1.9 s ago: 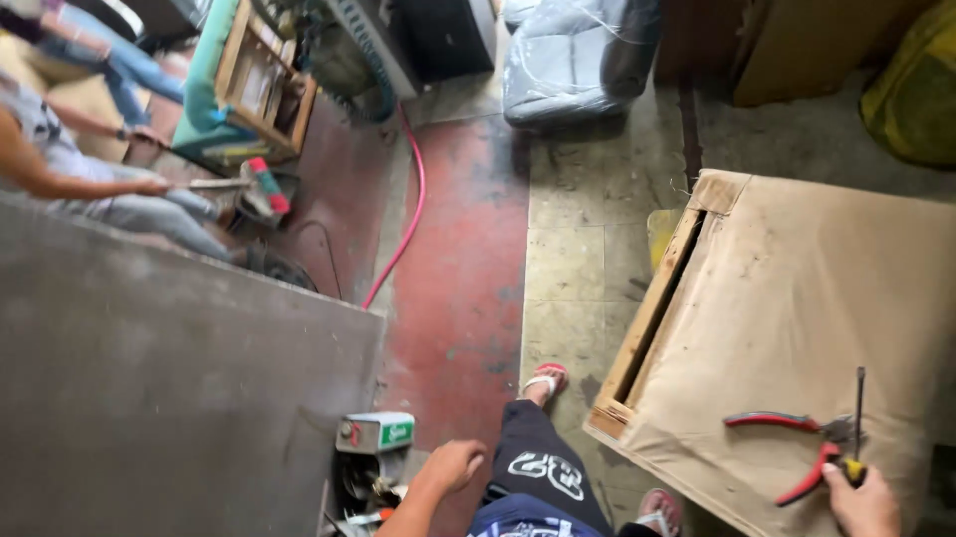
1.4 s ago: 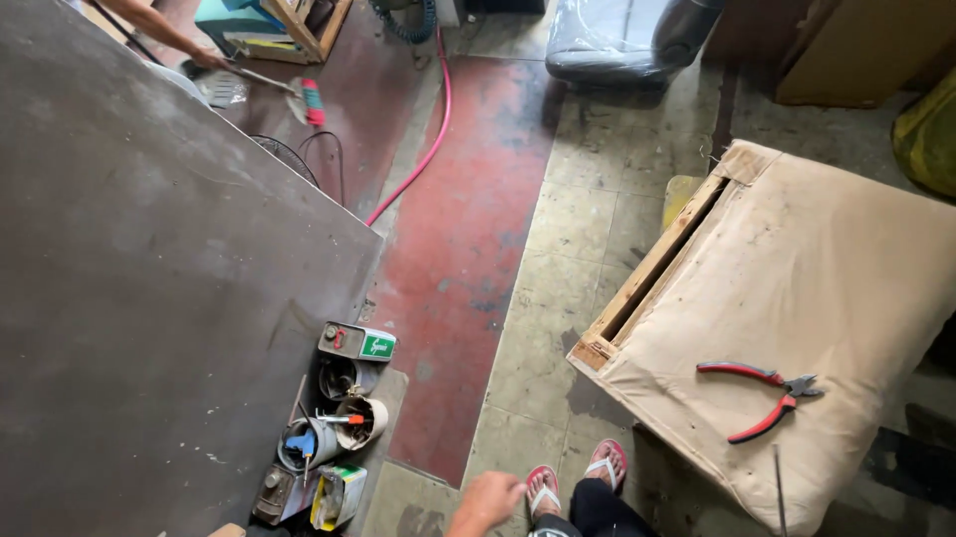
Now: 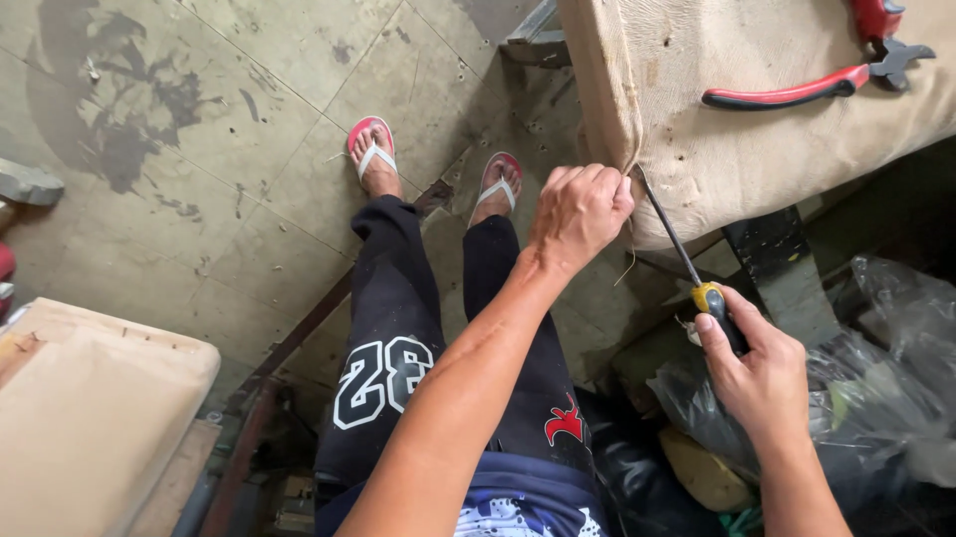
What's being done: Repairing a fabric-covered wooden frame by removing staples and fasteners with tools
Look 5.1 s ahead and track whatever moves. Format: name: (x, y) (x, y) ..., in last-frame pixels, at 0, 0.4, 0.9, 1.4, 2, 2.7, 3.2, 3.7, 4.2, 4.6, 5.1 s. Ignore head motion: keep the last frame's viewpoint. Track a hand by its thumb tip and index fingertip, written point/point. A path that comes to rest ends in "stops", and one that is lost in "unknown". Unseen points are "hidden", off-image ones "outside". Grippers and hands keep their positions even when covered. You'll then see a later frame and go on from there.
yellow and black screwdriver: (698, 283) (717, 266) (679, 243) (655, 235) (673, 235) (588, 200) (614, 176) (688, 172) (661, 210) (627, 167) (621, 164)
left hand: (622, 181)/(612, 199) (621, 190)/(613, 200) (633, 183)/(616, 191) (629, 183)/(611, 193) (627, 140)/(603, 156) (612, 133)/(595, 149) (614, 139)/(604, 137) (646, 80)/(600, 89) (616, 48)/(605, 85) (603, 51)/(586, 76) (610, 53)/(595, 70)
right hand: (705, 321)/(716, 287) (727, 299)/(731, 269) (682, 267)/(687, 248) (652, 257)/(657, 248) (685, 269)/(688, 256) (582, 218)/(567, 244) (596, 205)/(582, 226) (676, 206)/(640, 195) (660, 240)/(643, 246) (629, 199)/(619, 192) (616, 200)/(620, 195)

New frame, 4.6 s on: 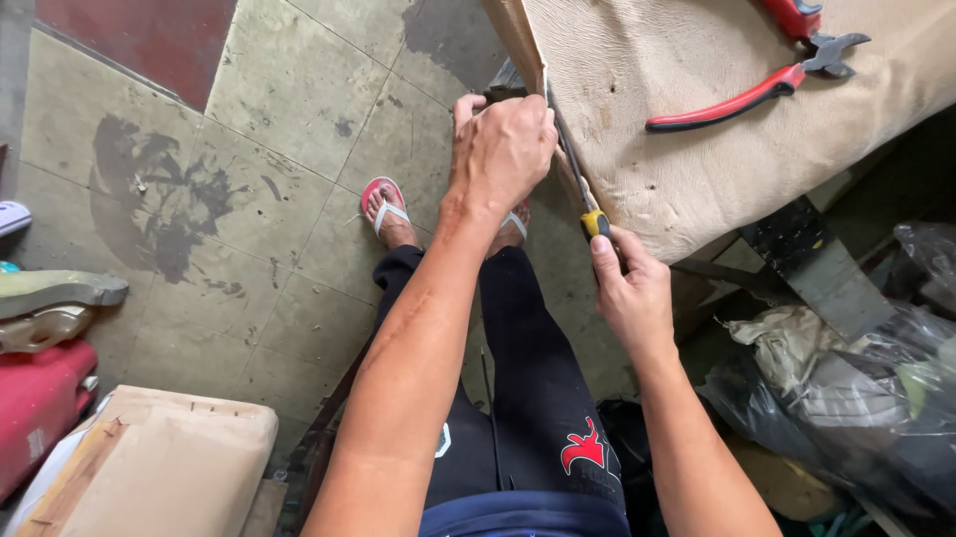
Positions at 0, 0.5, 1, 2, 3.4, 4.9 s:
yellow and black screwdriver: (590, 209) (586, 206) (562, 194) (531, 192) (526, 178) (455, 117)
left hand: (546, 114)/(537, 136) (552, 115)/(543, 130) (558, 120)/(537, 130) (534, 150)/(534, 103) (542, 55)/(512, 77) (528, 92)/(519, 63)
right hand: (596, 239)/(589, 231) (586, 240)/(592, 233) (560, 202)/(563, 195) (526, 218)/(526, 200) (518, 188)/(529, 191) (417, 127)/(397, 146)

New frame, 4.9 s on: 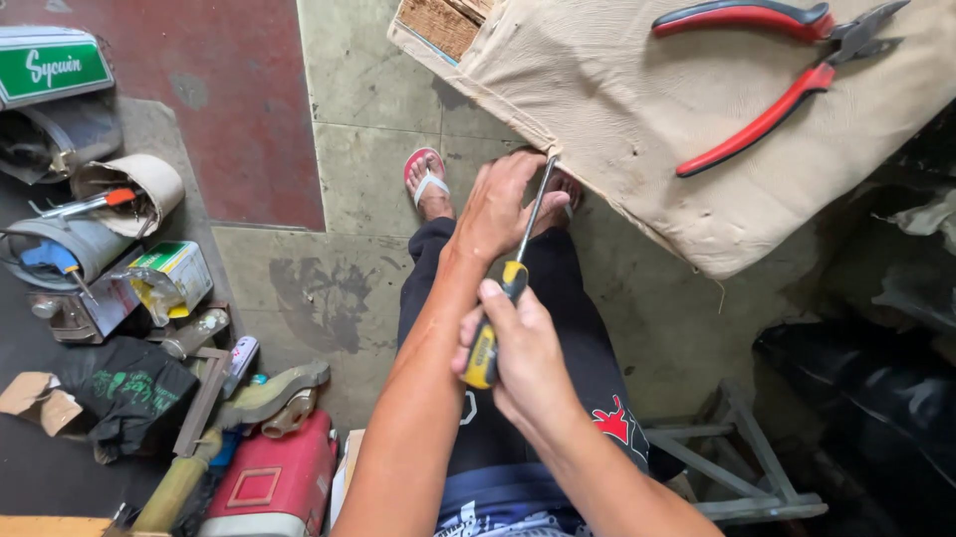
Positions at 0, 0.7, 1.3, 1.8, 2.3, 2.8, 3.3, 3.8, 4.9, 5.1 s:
yellow and black screwdriver: (518, 263) (565, 190) (605, 235) (598, 223) (566, 208) (556, 210) (555, 218) (517, 215) (540, 190) (538, 185)
left hand: (566, 192)/(550, 164) (545, 174)/(551, 174) (533, 148)/(522, 167) (539, 151)/(528, 167) (536, 143)/(520, 170) (524, 144)/(524, 159) (515, 150)/(508, 162) (511, 161)/(497, 166) (471, 99)/(462, 122) (472, 99)/(464, 120)
right hand: (496, 287)/(488, 301) (571, 213)/(554, 238) (624, 257)/(615, 243) (617, 241)/(606, 222) (578, 230)/(565, 223) (570, 244)/(558, 239) (561, 258)/(552, 244) (513, 266)/(515, 279) (555, 215)/(556, 232) (549, 206)/(556, 224)

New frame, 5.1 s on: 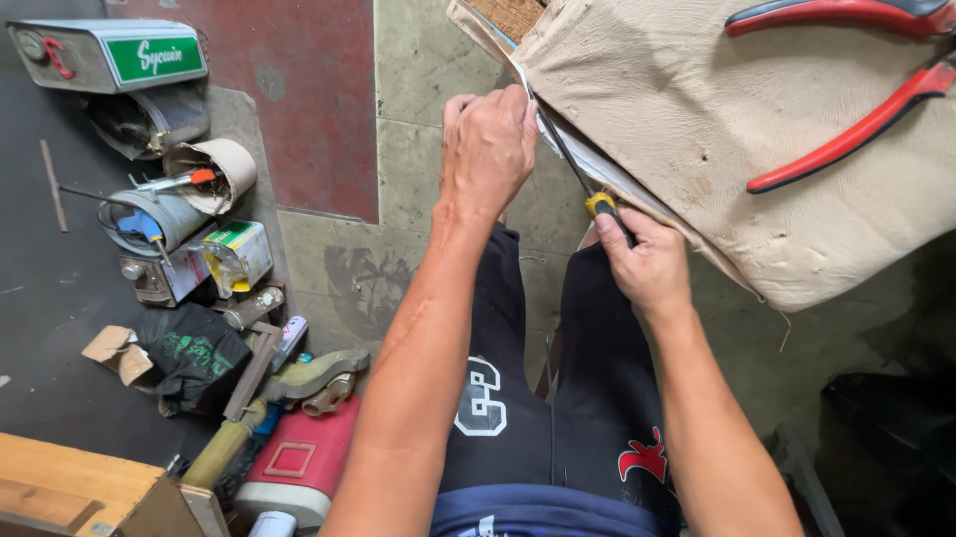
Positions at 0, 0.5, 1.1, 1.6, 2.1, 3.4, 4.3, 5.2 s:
yellow and black screwdriver: (592, 195) (615, 197) (575, 157) (573, 149) (524, 197) (433, 171) hidden (596, 118)
red-handled cutting pliers: (874, 63) (874, 63) (874, 63) (874, 63) (874, 63) (874, 63) (874, 63) (840, 62)
left hand: (532, 103)/(522, 124) (531, 106)/(519, 126) (532, 104)/(516, 115) (538, 89)/(526, 99) (567, 158)/(549, 127) (479, 48)/(485, 77) (529, 115)/(512, 131) (520, 150)/(518, 157)
right hand: (601, 218)/(607, 238) (609, 220)/(619, 224) (578, 177)/(603, 161) (562, 172)/(575, 174) (536, 240)/(512, 252) (633, 237)/(635, 243) outside (830, 102)/(861, 123)

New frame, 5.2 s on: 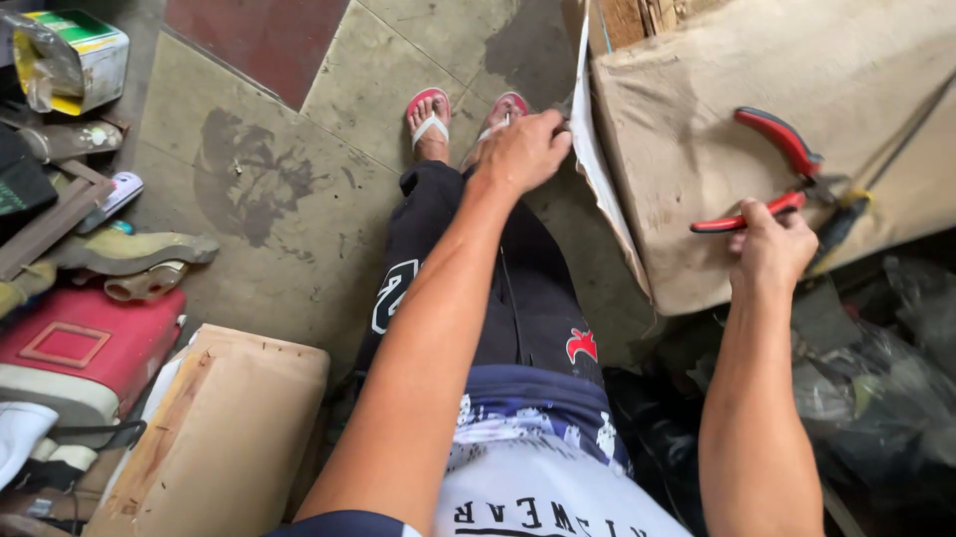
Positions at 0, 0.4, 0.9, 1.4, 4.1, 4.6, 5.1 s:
yellow and black screwdriver: (866, 191) (866, 191) (866, 191) (866, 191) outside hidden hidden
red-handled cutting pliers: (777, 182) (693, 371) (764, 451) (789, 357) (517, 16) (499, 36) (537, 46)
left hand: (564, 134)/(551, 136) (636, 339)/(639, 302) (740, 39)/outside (280, 240)/(274, 244) outside unknown
right hand: (752, 200)/(760, 219) (674, 386)/(707, 342) (718, 450)/(718, 401) (717, 346)/(714, 326) (493, 12)/(505, 35) (433, 20)/(485, 50) (467, 33)/(523, 65)

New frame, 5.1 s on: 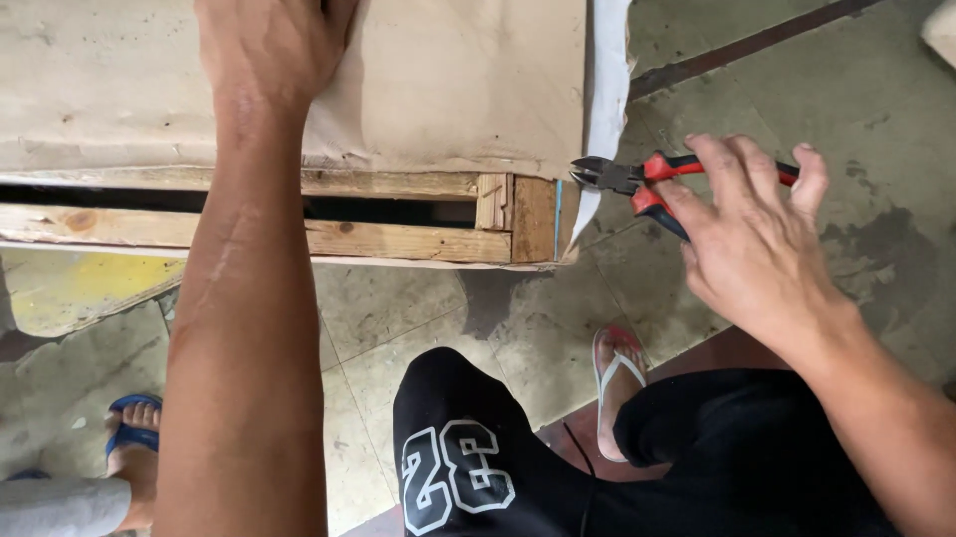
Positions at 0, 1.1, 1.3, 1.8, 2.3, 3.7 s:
red-handled cutting pliers: (668, 188) (693, 181) (665, 215) (684, 127) (641, 128) outside
left hand: outside/(308, 18) (340, 23)/(305, 44) (341, 16)/(304, 34) outside outside outside
right hand: (702, 253)/(665, 187) (722, 250)/(694, 178) (699, 275)/(660, 210) (710, 186)/(688, 128) (668, 178)/(659, 156) (658, 49)/(654, 41)

